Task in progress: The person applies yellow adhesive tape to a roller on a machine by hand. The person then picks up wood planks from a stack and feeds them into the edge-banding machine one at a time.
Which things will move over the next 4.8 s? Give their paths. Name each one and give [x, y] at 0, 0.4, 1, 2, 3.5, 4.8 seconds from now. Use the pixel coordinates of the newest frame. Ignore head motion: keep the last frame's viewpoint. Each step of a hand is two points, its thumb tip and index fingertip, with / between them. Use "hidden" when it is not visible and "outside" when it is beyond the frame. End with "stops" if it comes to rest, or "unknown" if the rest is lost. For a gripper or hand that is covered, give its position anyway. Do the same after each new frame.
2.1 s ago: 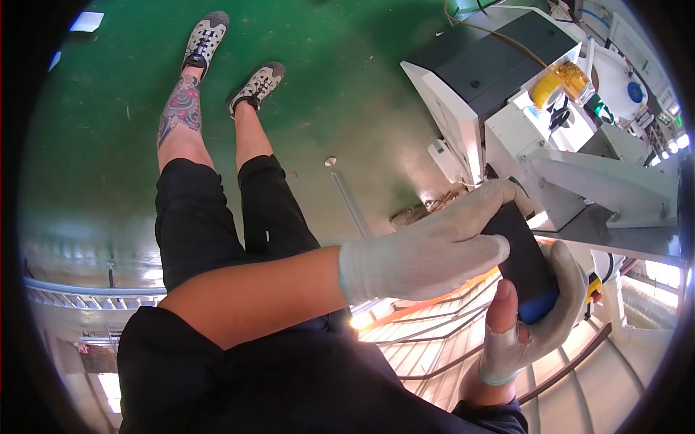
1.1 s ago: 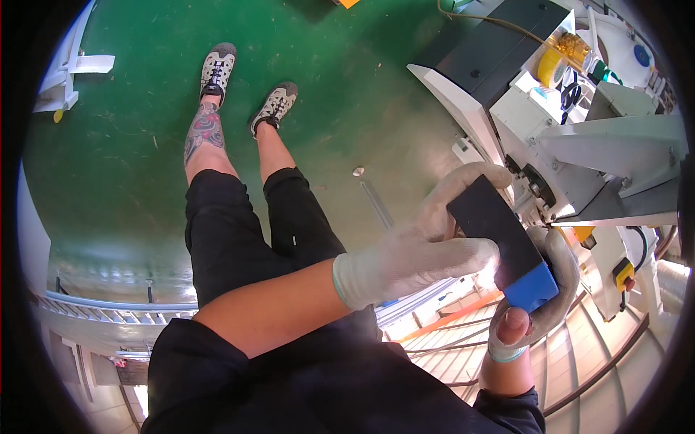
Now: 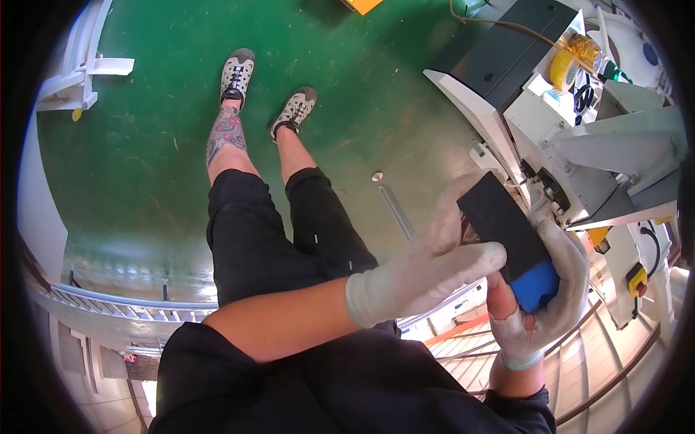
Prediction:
yellow tape roll: [563, 69] [563, 69] [563, 69] [545, 46] [417, 289] [314, 205]
left hand: [496, 252]/[497, 176] [461, 188]/[505, 172] [497, 212]/[513, 162] [241, 170]/[269, 118] outside unknown
right hand: [488, 273]/[545, 223] [498, 271]/[560, 220] [520, 342]/[606, 241] [639, 185]/[657, 173] outside unknown

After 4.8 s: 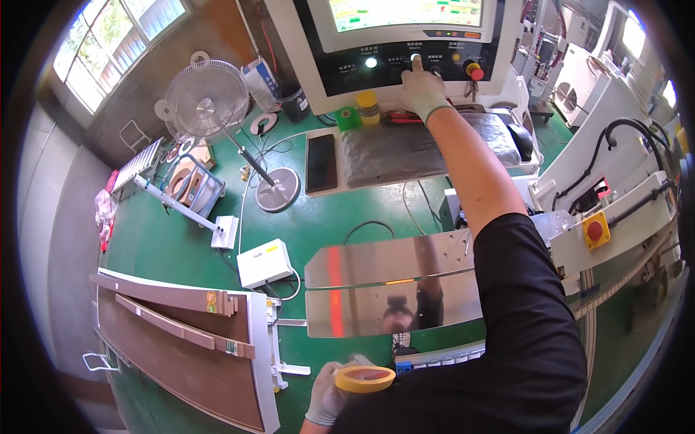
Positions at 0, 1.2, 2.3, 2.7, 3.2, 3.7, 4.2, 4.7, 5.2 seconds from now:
yellow tape roll: [364, 379] [381, 406] [391, 394] [384, 403] [396, 399] [388, 393] [375, 409] [368, 299] hidden
strip of yellow tape: hidden hidden [385, 382] [384, 393] [382, 382] [369, 381] [339, 398] [330, 372] [382, 377]
left hand: [336, 368]/[342, 368] [371, 390]/[372, 389] [374, 369]/[378, 368] [377, 380]/[381, 377] [375, 364]/[378, 363] [352, 369]/[355, 366] [311, 395]/[316, 394] [305, 365]/[305, 358] [363, 366]/[366, 362]
right hand: [408, 88]/[409, 79] [371, 417]/[384, 413] [383, 405]/[396, 398] [382, 404]/[384, 406] [384, 405]/[394, 393] [390, 394]/[390, 391] [375, 404]/[377, 398] [384, 308]/[376, 296] [388, 396]/[391, 394]

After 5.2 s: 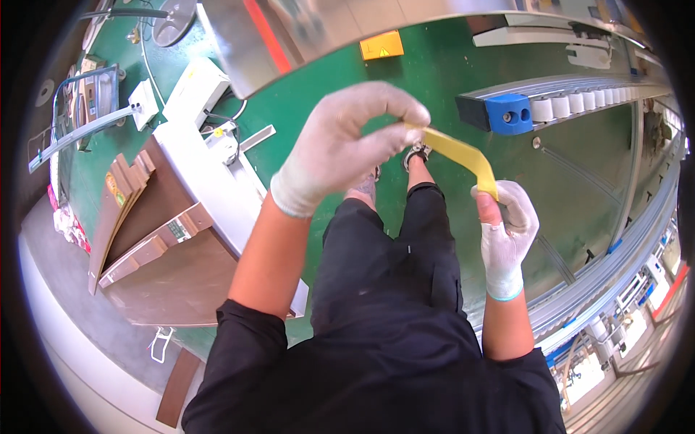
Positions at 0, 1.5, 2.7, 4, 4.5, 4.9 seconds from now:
strip of yellow tape: [462, 153] [483, 135] hidden hidden [477, 116] [477, 116]
left hand: [413, 135]/[418, 121] [478, 82]/[479, 77] [483, 124]/[482, 82] [461, 67]/[463, 78] [492, 166]/[468, 93] [479, 138]/[431, 82]
right hand: [476, 196]/[479, 191] [514, 169]/[518, 161] [491, 128]/[499, 122] [480, 153]/[467, 144] [549, 178]/[536, 172] [631, 175]/[609, 125]

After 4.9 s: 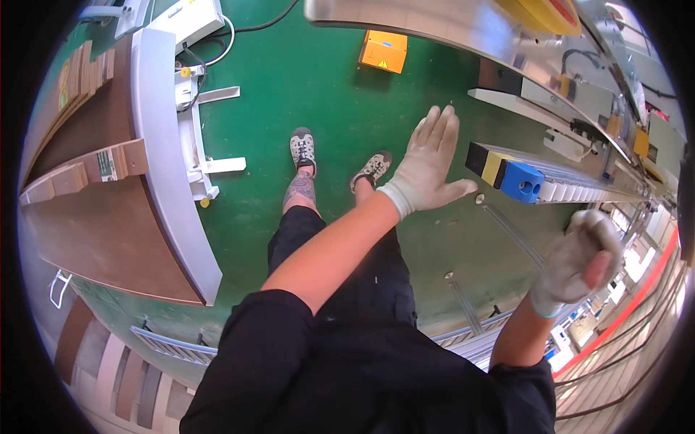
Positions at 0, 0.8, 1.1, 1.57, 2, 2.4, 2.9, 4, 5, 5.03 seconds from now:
yellow tape roll: [540, 11] [551, 41] [463, 238] [442, 237] [440, 226] [449, 210] [448, 233] [386, 180] hidden hidden
strip of yellow tape: hidden hidden hidden hidden hidden hidden [438, 222] [348, 162] [418, 184] [424, 184]
left hand: [469, 184]/[450, 115] [397, 167]/[399, 117] [444, 250]/[485, 188] [429, 247]/[463, 218] [430, 210]/[434, 178] [438, 214]/[443, 201] [432, 214]/[425, 216] [286, 153]/[274, 149] [409, 157]/[412, 137] [417, 156]/[420, 138]
right hand: [606, 263]/[601, 222] [554, 87]/[561, 64] [498, 250]/[467, 226] [481, 249]/[447, 230] [464, 275]/[446, 245] [426, 257]/[446, 237] [438, 239]/[449, 238] [410, 199]/[403, 186] [410, 229]/[413, 206] [420, 226]/[421, 208]

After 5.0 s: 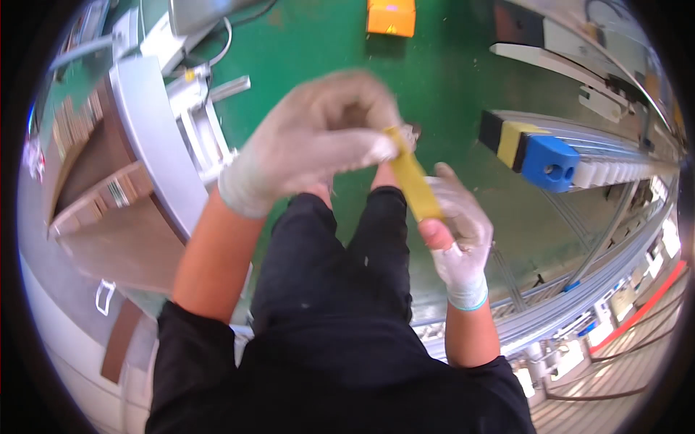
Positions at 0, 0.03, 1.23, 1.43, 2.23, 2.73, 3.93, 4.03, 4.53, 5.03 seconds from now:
strip of yellow tape: [413, 176] [421, 174] [487, 134] [489, 129] [515, 143] [499, 152] [489, 155] [506, 153] [493, 148] [485, 142]
left hand: [389, 147]/[390, 121] [399, 144]/[402, 120] [476, 84]/[485, 79] [469, 85]/[479, 78] [535, 113]/[533, 111] [540, 111]/[526, 96] [466, 141]/[474, 109] [475, 141]/[483, 103] [481, 135]/[476, 98] [439, 134]/[462, 83]
right hand: [411, 227]/[417, 197] [424, 222]/[428, 198] [474, 185]/[485, 176] [479, 184]/[491, 173] [512, 182]/[519, 177] [506, 187]/[522, 182] [503, 183]/[518, 169] [520, 180]/[532, 171] [498, 174]/[518, 158] [502, 163]/[523, 159]

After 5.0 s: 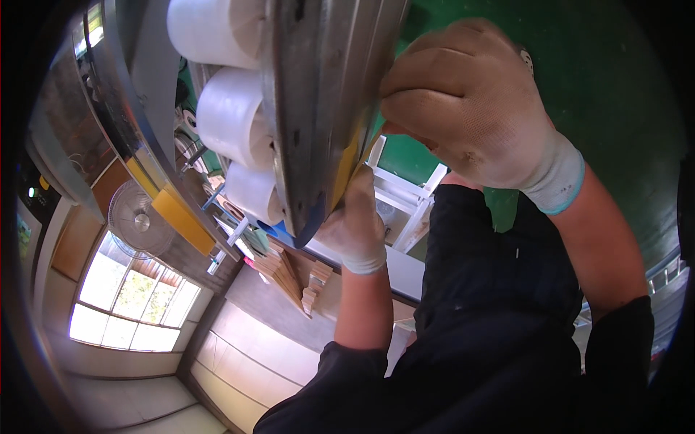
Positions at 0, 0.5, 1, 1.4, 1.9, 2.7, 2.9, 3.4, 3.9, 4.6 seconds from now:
strip of yellow tape: [372, 141] [368, 116] [386, 107] hidden hidden [375, 126] [371, 127] hidden hidden [343, 141]
left hand: [357, 172]/[303, 150] [364, 137]/[328, 110] [334, 175]/[293, 125] [375, 162]/[296, 145] [376, 153]/[329, 131] [385, 117]/[342, 107] [381, 119]/[288, 122] [328, 201]/[288, 132] [247, 230]/[284, 128] [383, 140]/[302, 140]
right hand: [407, 132]/[394, 112] [400, 98]/[418, 77] [420, 156]/[403, 146] [484, 89]/[451, 66] [492, 5]/outside [436, 112]/[408, 82] [419, 110]/[389, 92] [510, 33]/outside [403, 124]/[372, 122] unknown

